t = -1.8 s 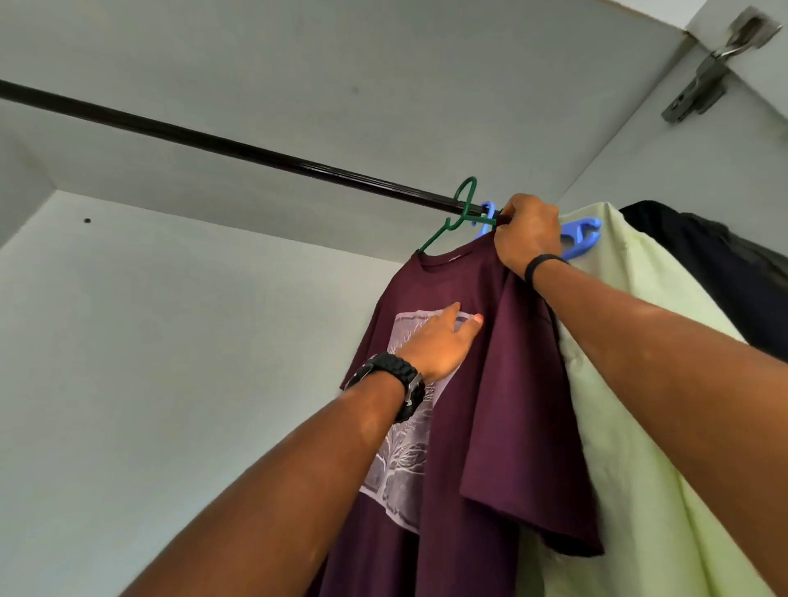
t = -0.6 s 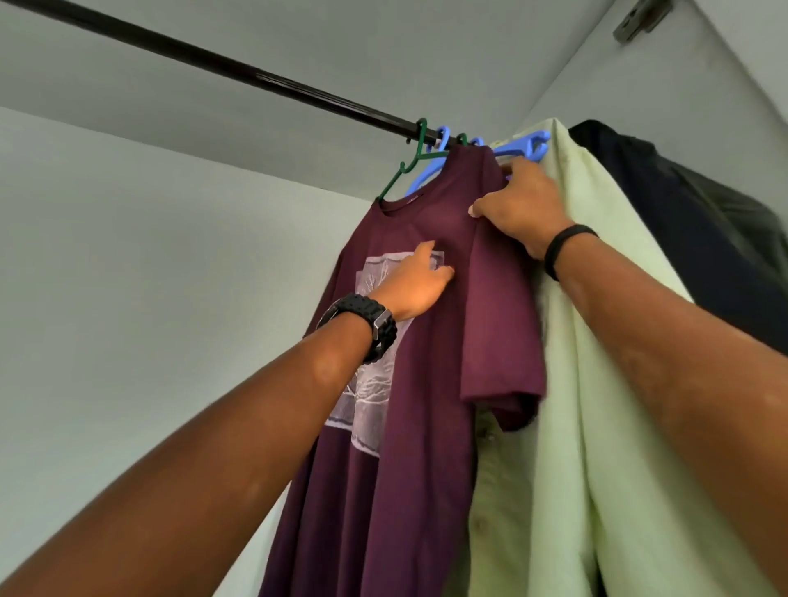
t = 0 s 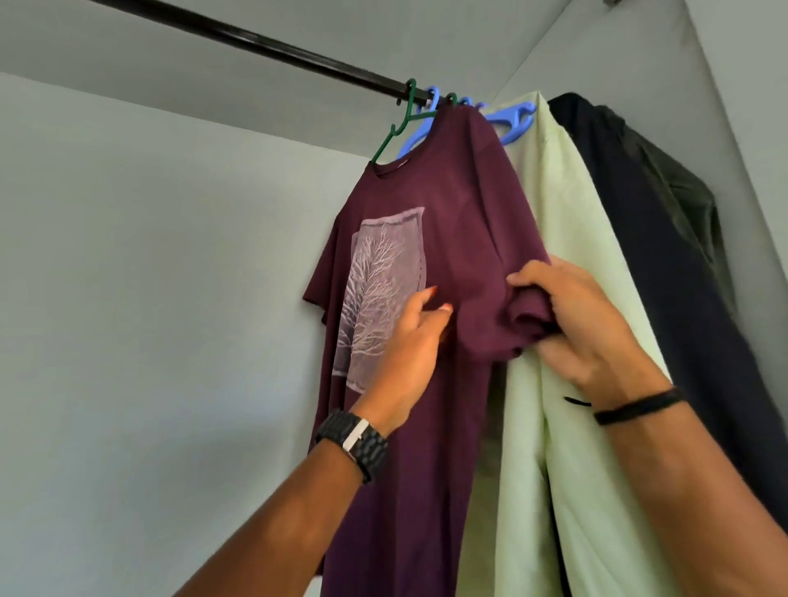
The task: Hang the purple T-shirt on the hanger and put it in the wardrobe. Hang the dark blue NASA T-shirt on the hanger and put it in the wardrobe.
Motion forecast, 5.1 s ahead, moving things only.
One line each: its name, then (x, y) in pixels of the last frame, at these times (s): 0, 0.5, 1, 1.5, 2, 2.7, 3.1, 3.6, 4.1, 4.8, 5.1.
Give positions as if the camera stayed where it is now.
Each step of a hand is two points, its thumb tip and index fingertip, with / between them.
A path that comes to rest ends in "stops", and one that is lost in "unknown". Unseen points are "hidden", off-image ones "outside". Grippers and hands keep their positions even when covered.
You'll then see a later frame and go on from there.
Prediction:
purple T-shirt with tree print: (419, 289) (491, 341) (491, 341) hidden hidden hidden hidden hidden hidden hidden hidden
left hand: (446, 309)/(444, 286) (512, 457)/(486, 412) unknown
right hand: (501, 279)/(497, 263) (566, 463)/(544, 415) unknown

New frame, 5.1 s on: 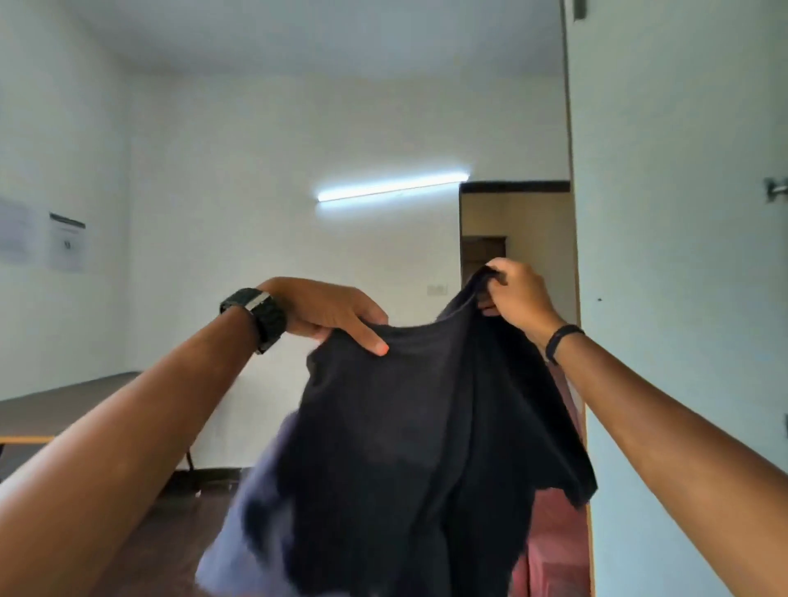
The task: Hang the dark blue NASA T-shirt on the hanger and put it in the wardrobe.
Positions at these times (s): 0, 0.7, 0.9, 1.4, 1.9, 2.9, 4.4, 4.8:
dark blue NASA T-shirt: (412, 462) (471, 451) (428, 439) (382, 437) (384, 441) (331, 405) outside outside
left hand: (381, 352)/(381, 356) (459, 258)/(448, 270) (438, 230)/(424, 235) (355, 198)/(346, 197) (325, 226)/(316, 228) (249, 117)/(225, 131) outside outside
right hand: (491, 280)/(475, 284) (457, 245)/(456, 247) (437, 284)/(434, 292) (467, 335)/(462, 325) (488, 301)/(500, 322) (506, 142)/(478, 128) outside outside

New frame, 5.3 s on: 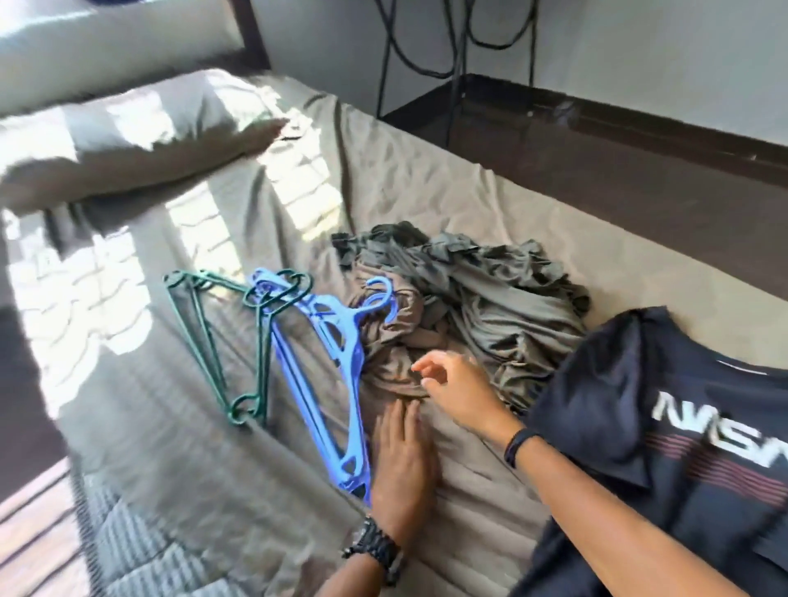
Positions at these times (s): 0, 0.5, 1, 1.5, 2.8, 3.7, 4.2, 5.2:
dark blue NASA T-shirt: (689, 480) (689, 480) (689, 480) (689, 480) (663, 473) (719, 474) (706, 467) (675, 457)
blue plastic hanger: (343, 322) (346, 322) (389, 295) (569, 339) outside outside (757, 296) (712, 275)
left hand: (422, 440)/(413, 404) (425, 437)/(412, 406) (421, 436)/(412, 410) (476, 394)/(473, 382) (657, 325)/(666, 319) (734, 314)/(770, 315) (727, 297)/(699, 305) (709, 277)/(706, 278)
right hand: (429, 382)/(412, 374) (333, 390)/(371, 395) (424, 353)/(424, 359) (628, 448)/(617, 442) outside outside outside (763, 379)/(781, 399)

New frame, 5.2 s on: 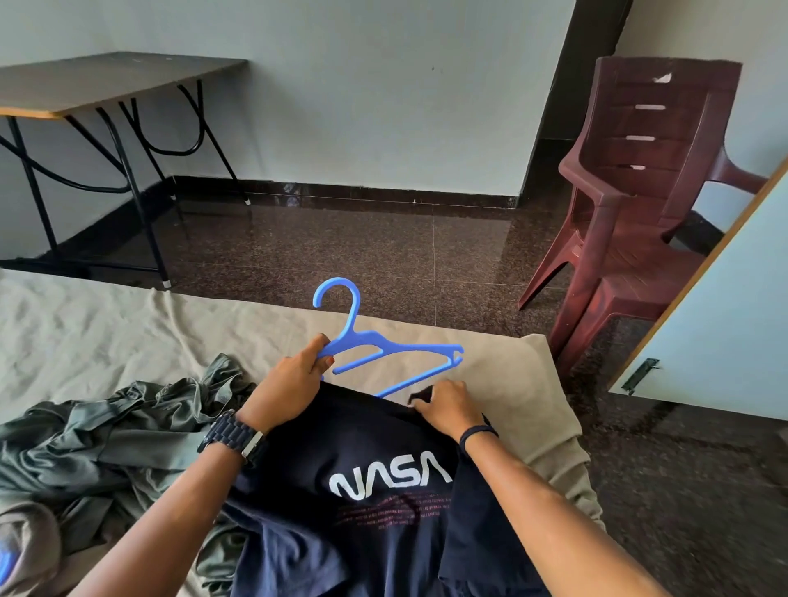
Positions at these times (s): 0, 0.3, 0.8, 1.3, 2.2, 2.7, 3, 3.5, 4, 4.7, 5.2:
dark blue NASA T-shirt: (388, 511) (391, 514) (384, 516) (375, 522) (443, 498) (715, 454) outside (721, 316) (727, 152) outside outside
blue plastic hanger: (351, 340) (354, 343) (333, 331) (343, 345) (415, 209) outside outside outside outside hidden hidden
left hand: (329, 355)/(330, 355) (330, 358)/(330, 357) (306, 349)/(308, 341) (308, 351)/(319, 330) (380, 225)/(371, 219) outside outside outside unknown
right hand: (418, 400)/(430, 412) (467, 384)/(464, 372) (461, 387)/(463, 389) (493, 386)/(488, 391) (526, 185)/(529, 214) outside unknown

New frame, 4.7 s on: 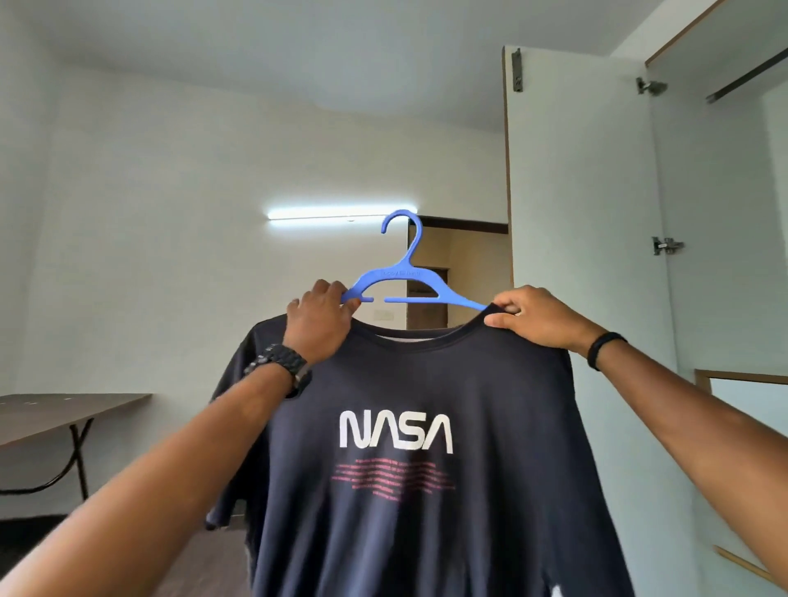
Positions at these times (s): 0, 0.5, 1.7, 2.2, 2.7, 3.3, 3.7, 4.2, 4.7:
dark blue NASA T-shirt: (400, 480) (550, 443) outside outside outside outside outside outside outside
blue plastic hanger: (403, 271) (534, 272) (774, 77) outside outside outside outside outside outside
left hand: (352, 296)/(340, 298) (542, 337)/(533, 316) outside/(787, 120) outside outside outside outside outside outside
right hand: (484, 317)/(491, 324) (619, 310)/(633, 316) outside outside outside outside outside outside outside

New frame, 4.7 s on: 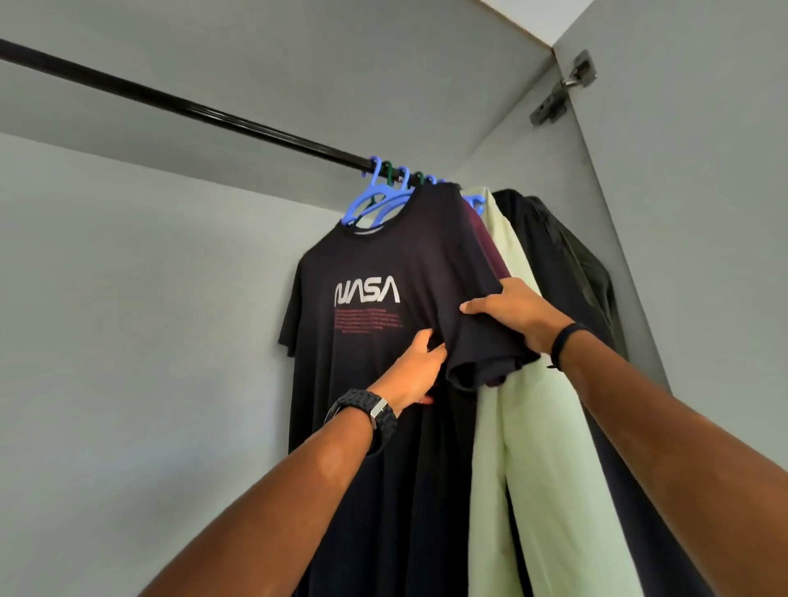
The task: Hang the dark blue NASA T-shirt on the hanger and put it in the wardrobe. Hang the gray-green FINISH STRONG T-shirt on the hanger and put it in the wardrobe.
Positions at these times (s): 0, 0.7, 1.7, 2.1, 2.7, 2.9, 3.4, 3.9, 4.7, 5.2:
dark blue NASA T-shirt: (382, 363) (561, 384) hidden hidden hidden hidden hidden hidden hidden hidden
left hand: (453, 338)/(439, 325) outside/(527, 533) unknown
right hand: (459, 307)/(465, 302) (615, 571)/(620, 590) unknown

